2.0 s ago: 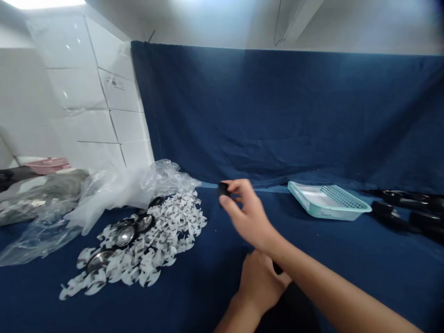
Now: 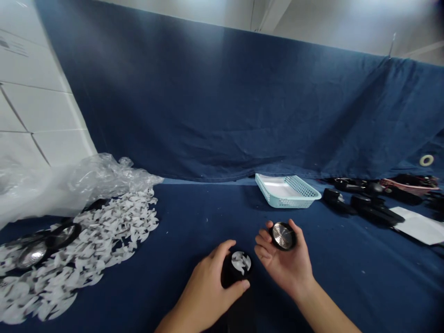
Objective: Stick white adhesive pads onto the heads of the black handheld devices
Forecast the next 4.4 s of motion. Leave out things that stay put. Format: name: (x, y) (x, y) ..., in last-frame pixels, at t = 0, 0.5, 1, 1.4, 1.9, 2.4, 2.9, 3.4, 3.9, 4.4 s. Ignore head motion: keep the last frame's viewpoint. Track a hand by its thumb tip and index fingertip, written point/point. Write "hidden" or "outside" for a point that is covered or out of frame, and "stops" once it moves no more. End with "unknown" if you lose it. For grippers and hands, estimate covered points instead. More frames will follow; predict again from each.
black handheld fabric shaver: (239, 291) (239, 300) (239, 304) (242, 300) (240, 283) (251, 270) (247, 265) (242, 261) (242, 256) (251, 251)
round black cap with metal mesh: (282, 236) (250, 256) (244, 260) (243, 256) (230, 242) (231, 242) (226, 241) (222, 236) (225, 237) (231, 235)
left hand: (240, 284)/(234, 243) (244, 286)/(238, 246) (239, 283)/(239, 242) (240, 275)/(244, 245) (232, 258)/(229, 233) (232, 253)/(232, 229) (228, 246)/(227, 229) (226, 240)/(226, 227) (228, 234)/(227, 231) (239, 234)/(236, 235)
right hand: (287, 220)/(274, 226) (238, 266)/(242, 244) (236, 273)/(235, 241) (234, 271)/(237, 235) (244, 243)/(231, 239) (244, 243)/(243, 228) (245, 239)/(239, 229) (240, 235)/(235, 230) (238, 232)/(234, 235) (248, 233)/(244, 230)

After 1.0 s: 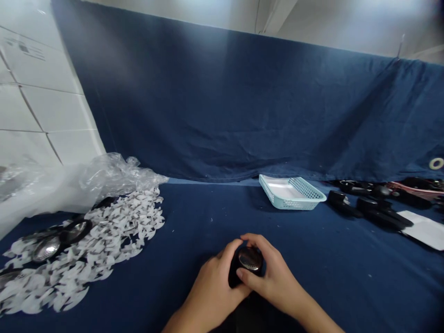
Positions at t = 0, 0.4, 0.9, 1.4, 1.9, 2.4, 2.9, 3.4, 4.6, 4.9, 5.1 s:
black handheld fabric shaver: (246, 302) (249, 298) (246, 281) (257, 269) (253, 264) (248, 261) (247, 256) (256, 250) (271, 249) (263, 246) (257, 250)
round black cap with metal mesh: (250, 259) (249, 256) (236, 242) (237, 241) (232, 240) (228, 235) (230, 236) (236, 235) (251, 227) (241, 238) (236, 239)
left hand: (245, 282)/(245, 241) (246, 273)/(250, 244) (238, 257)/(235, 232) (238, 252)/(238, 229) (234, 245)/(233, 229) (232, 239)/(231, 226) (234, 233)/(232, 231) (244, 234)/(241, 235) (256, 230)/(252, 220) (244, 218)/(252, 242) (240, 219)/(249, 242)
right hand: (242, 272)/(241, 241) (241, 269)/(242, 234) (251, 242)/(237, 239) (250, 242)/(249, 228) (251, 239)/(245, 228) (245, 234)/(240, 229) (243, 231)/(239, 234) (253, 233)/(249, 230) (261, 234)/(260, 217) (260, 260)/(256, 227) (255, 264)/(247, 233)

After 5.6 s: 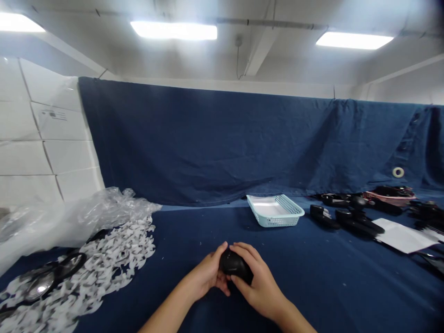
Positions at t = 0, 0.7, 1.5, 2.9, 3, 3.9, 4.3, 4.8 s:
black handheld fabric shaver: (239, 267) (258, 274) (247, 262) (255, 269) (252, 257) (240, 268) (243, 267) (252, 281)
round black cap with metal mesh: (223, 261) (239, 257) (230, 257) (238, 250) (237, 250) (227, 256) (230, 253) (235, 255)
left hand: (227, 241)/(236, 262) (240, 275)/(239, 248) (231, 242)/(237, 253) (240, 262)/(240, 237) (239, 258)/(239, 237) (232, 240)/(233, 261) (234, 250)/(239, 249) (232, 278)/(243, 246)
right hand: (240, 279)/(230, 250) (247, 253)/(245, 245) (242, 272)/(237, 247) (245, 254)/(246, 236) (243, 258)/(246, 238) (243, 276)/(230, 255) (242, 273)/(237, 247) (244, 254)/(241, 241)

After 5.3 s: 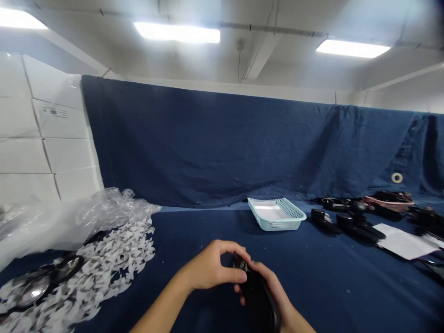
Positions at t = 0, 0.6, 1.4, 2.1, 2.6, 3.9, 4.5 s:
black handheld fabric shaver: (259, 297) (258, 289) (255, 287) (253, 286) (253, 285) (264, 284) (269, 287)
round black cap with metal mesh: (239, 265) (242, 255) (240, 256) (240, 260) (242, 258) (246, 256) (245, 261)
left hand: (248, 282)/(253, 262) (242, 274)/(246, 238) (245, 261)/(247, 249) (242, 256)/(242, 247) (243, 264)/(242, 242) (249, 264)/(244, 249) (249, 283)/(249, 244)
right hand: (248, 258)/(235, 264) (250, 257)/(247, 245) (245, 264)/(247, 248) (246, 260)/(252, 243) (246, 259)/(253, 245) (256, 249)/(241, 258) (256, 251)/(242, 261)

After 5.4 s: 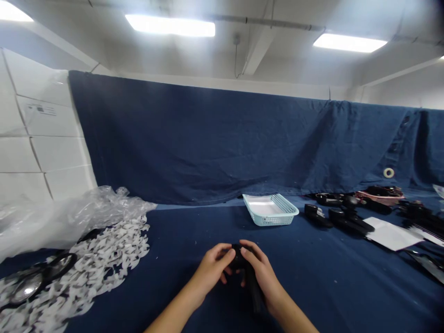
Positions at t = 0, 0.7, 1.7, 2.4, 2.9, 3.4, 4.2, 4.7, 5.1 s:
black handheld fabric shaver: (250, 276) (252, 277) (254, 297) (253, 306) (232, 303) (239, 274) (234, 265) (237, 266) (242, 269)
round black cap with metal mesh: (233, 254) (232, 259) (233, 264) (233, 274) (221, 268) (221, 248) (218, 251) (222, 252) (223, 254)
left hand: (236, 251)/(236, 248) (237, 270)/(235, 252) (251, 310)/(247, 255) (247, 319)/(251, 273) (232, 312)/(242, 266) (228, 269)/(230, 236) (227, 266)/(223, 236) (229, 267)/(225, 239) (231, 269)/(226, 240)
right hand: (241, 247)/(240, 242) (240, 246)/(240, 241) (240, 252)/(228, 299) (240, 263)/(232, 309) (234, 259)/(215, 319) (241, 250)/(225, 257) (233, 257)/(233, 245) (235, 253)/(234, 247) (240, 246)/(234, 249)

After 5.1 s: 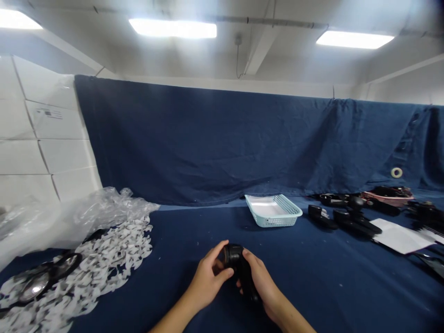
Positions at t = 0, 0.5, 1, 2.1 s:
black handheld fabric shaver: (244, 271) (242, 269) (240, 256) (248, 253)
round black cap with metal mesh: (225, 255) (224, 254) (222, 247) (227, 256)
left hand: (234, 271)/(228, 241) (231, 268)/(226, 240) (227, 253)/(223, 241) (233, 266)/(230, 247)
right hand: (243, 248)/(237, 250) (239, 248)/(233, 248) (245, 244)/(232, 257) (234, 256)/(240, 246)

